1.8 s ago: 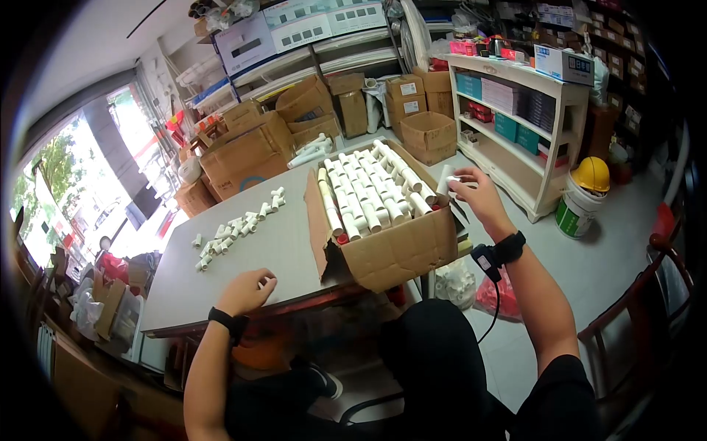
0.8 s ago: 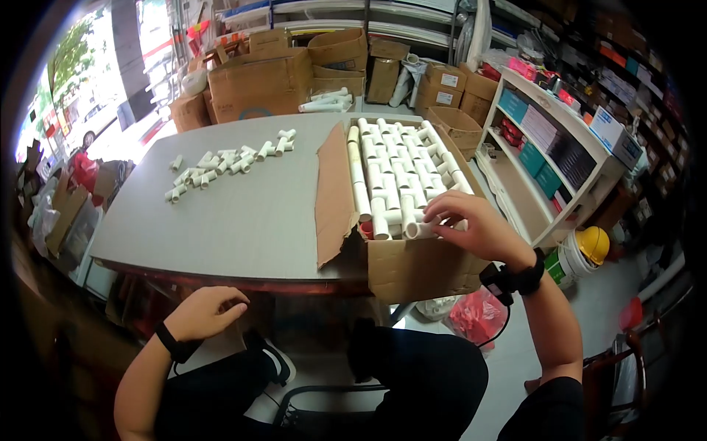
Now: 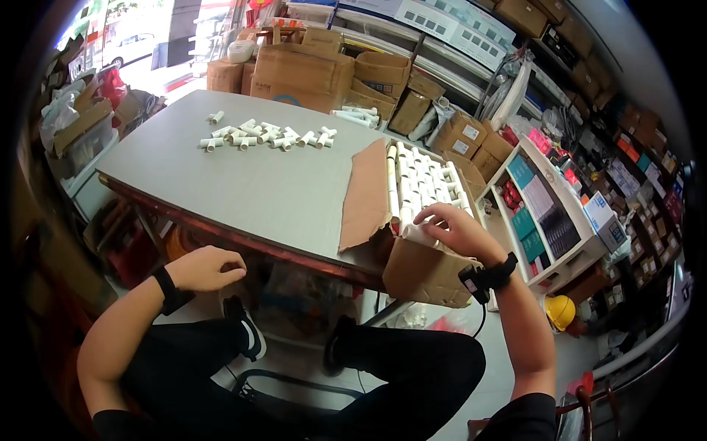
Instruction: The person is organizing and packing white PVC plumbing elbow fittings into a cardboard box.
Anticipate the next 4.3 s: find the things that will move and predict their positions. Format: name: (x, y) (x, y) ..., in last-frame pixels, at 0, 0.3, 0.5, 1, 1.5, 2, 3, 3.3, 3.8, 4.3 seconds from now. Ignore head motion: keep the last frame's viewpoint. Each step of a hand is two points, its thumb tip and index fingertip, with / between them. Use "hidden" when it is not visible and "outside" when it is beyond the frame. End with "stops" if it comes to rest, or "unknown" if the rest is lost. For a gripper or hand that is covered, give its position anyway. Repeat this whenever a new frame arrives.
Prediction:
white PVC tee fitting: (418, 233) (414, 235) (410, 235) (419, 239) (457, 219) (420, 240) (421, 234) (417, 235) (414, 228) (446, 179)
left hand: (242, 275)/(241, 271) (231, 274)/(232, 271) (233, 276)/(232, 273) (233, 278)/(234, 272) (293, 339)/(291, 331) (307, 332)/(304, 327) (309, 322)/(305, 317) (307, 320)/(303, 313) stops
right hand: (431, 229)/(421, 223) (424, 232)/(419, 228) (423, 237)/(418, 232) (425, 240)/(417, 235) (466, 218)/(463, 208) (420, 224)/(426, 224) (432, 238)/(428, 232) (427, 243)/(424, 233) (423, 231)/(424, 219) (447, 179)/(450, 170)

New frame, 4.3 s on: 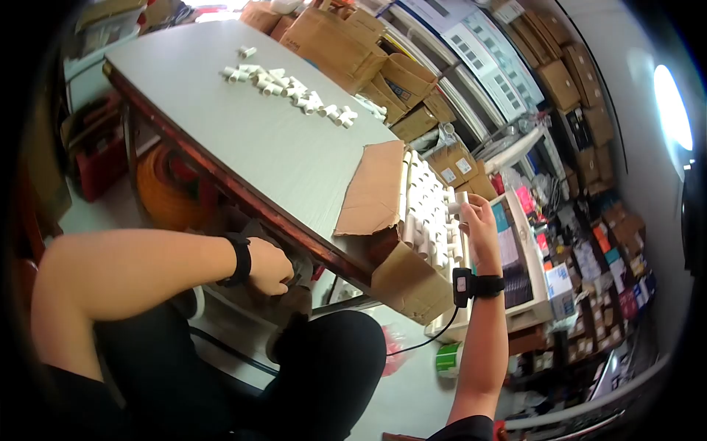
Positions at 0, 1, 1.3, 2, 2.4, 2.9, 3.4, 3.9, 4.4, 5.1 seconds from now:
white PVC tee fitting: (460, 204) (422, 153) stops
left hand: (284, 291)/(277, 284) (277, 306)/(270, 308) (271, 303)/(261, 304) (283, 295)/(274, 294) (282, 298)/(273, 298) (289, 287)/(279, 287) (298, 227)/(290, 224) (288, 82)/(277, 81) (275, 89)/(274, 74) (304, 90)/(305, 74)
right hand: (464, 205)/(467, 198) (416, 150)/(423, 158) (418, 146)/(428, 161) (421, 157)/(424, 160) (417, 155)/(422, 157) (443, 141)/(444, 153) (397, 73)/(379, 89) (322, 133)/(313, 139) (299, 121)/(291, 127) (334, 108)/(327, 114)

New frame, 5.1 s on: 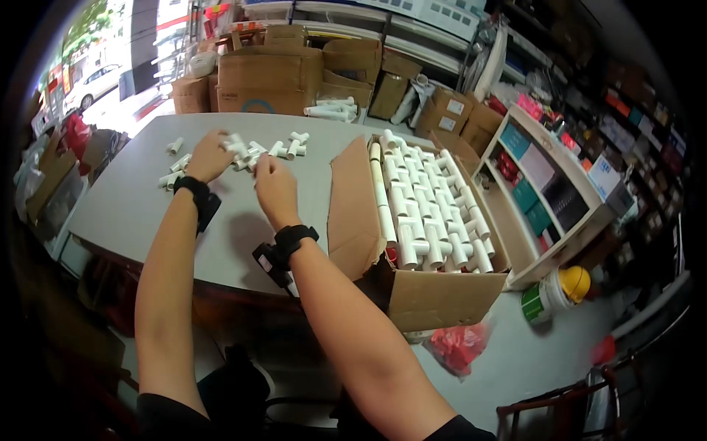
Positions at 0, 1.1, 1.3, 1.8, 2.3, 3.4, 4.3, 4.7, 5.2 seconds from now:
white PVC tee fitting: (257, 161) (406, 145) (399, 155) (402, 156) (404, 151) (382, 134) (385, 140) (389, 143) (381, 143)
left hand: (224, 159)/(217, 143) (358, 180)/(354, 177) (364, 183)/(361, 178) (359, 186)/(354, 186) (358, 188)/(353, 186) (354, 191)/(354, 179) (358, 188)/(355, 182) (356, 190)/(354, 183) (329, 189)/(330, 190)
right hand: (252, 164)/(253, 172) (410, 149)/(413, 150) (396, 150)/(403, 153) (401, 148)/(405, 148) (402, 146)/(404, 144) (388, 150)/(385, 134) (397, 146)/(392, 128) (414, 134)/(401, 120) (380, 147)/(382, 135)

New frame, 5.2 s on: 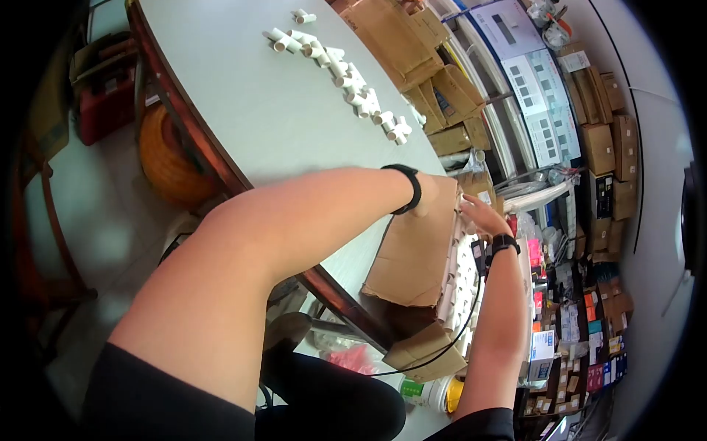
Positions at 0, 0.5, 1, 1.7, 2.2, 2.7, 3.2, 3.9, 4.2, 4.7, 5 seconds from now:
white PVC tee fitting: hidden hidden (446, 201) (374, 240) (366, 251) (365, 247) (309, 212) (343, 235) (332, 231) (342, 234) (373, 251)
white PVC tee fitting: (461, 203) (506, 227) (453, 251) (531, 325) (503, 357) (505, 321) (503, 283) (488, 266) stops
left hand: (418, 206)/(412, 205) (460, 208)/(451, 202) (472, 195)/(455, 209) (401, 254)/(378, 232) (383, 273)/(360, 255) (376, 267)/(356, 256) (323, 227)/(308, 221) (356, 257)/(339, 246) (346, 251)/(329, 241) (353, 259)/(338, 247) (389, 253)/(379, 241)
right hand: (462, 207)/(465, 198) (509, 218)/(507, 212) (440, 255)/(452, 235) (543, 324)/(537, 305) (502, 354)/(508, 345) (501, 318)/(506, 312) (500, 283)/(496, 282) (489, 262)/(488, 260) (489, 262)/(489, 259) (488, 257)/(489, 256) (532, 266)/(528, 261)

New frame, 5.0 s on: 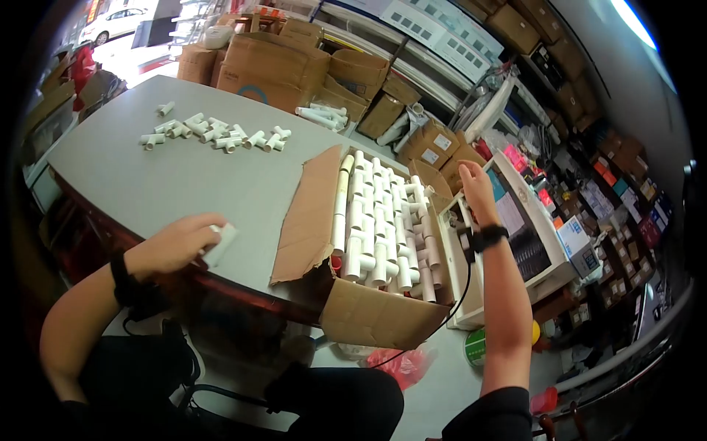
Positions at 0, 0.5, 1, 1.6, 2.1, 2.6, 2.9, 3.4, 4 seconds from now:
white PVC tee fitting: (219, 244) (313, 322) (458, 207) (434, 211) (427, 207) (431, 208) hidden hidden hidden
left hand: (219, 239)/(223, 234) (302, 347)/(320, 299) (256, 295)/(257, 268) (238, 276)/(240, 269) (239, 270)/(241, 268) (244, 277)/(246, 272) (242, 286)/(242, 262) (219, 314)/(222, 308) (190, 207)/(195, 214)
right hand: (462, 167)/(459, 164) (309, 341)/(302, 304) (466, 199)/(465, 194) (439, 212)/(440, 211) (432, 209)/(437, 204) (458, 197)/(467, 185) (444, 170)/(448, 198) (209, 103)/(228, 114) (230, 134)/(236, 136)

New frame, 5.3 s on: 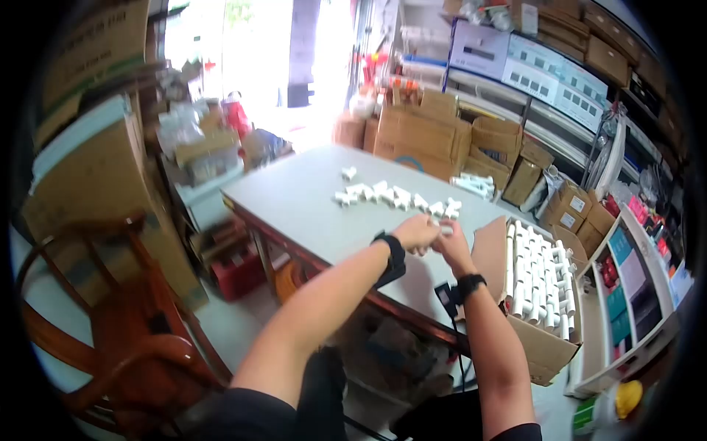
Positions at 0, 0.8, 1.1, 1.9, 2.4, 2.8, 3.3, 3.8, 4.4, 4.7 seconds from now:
white PVC tee fitting: (445, 229) (503, 268) (595, 254) (582, 280) (579, 278) (579, 278) (576, 282) (580, 281) hidden hidden
left hand: (443, 225)/(437, 238) (489, 296)/(486, 243) (488, 303)/(488, 276) (466, 321)/(470, 308) (455, 320)/(456, 307) (455, 319)/(457, 307) (451, 322)/(451, 309) (426, 315)/(427, 303) (411, 308)/(411, 298) (401, 234)/(399, 232)
right hand: (432, 232)/(438, 222) (510, 264)/(509, 251) (601, 256)/(601, 247) (582, 288)/(582, 282) (578, 288)/(579, 283) (579, 287)/(578, 282) (578, 287)/(579, 281) (585, 274)/(587, 269) (494, 241)/(492, 243) (460, 214)/(457, 219)

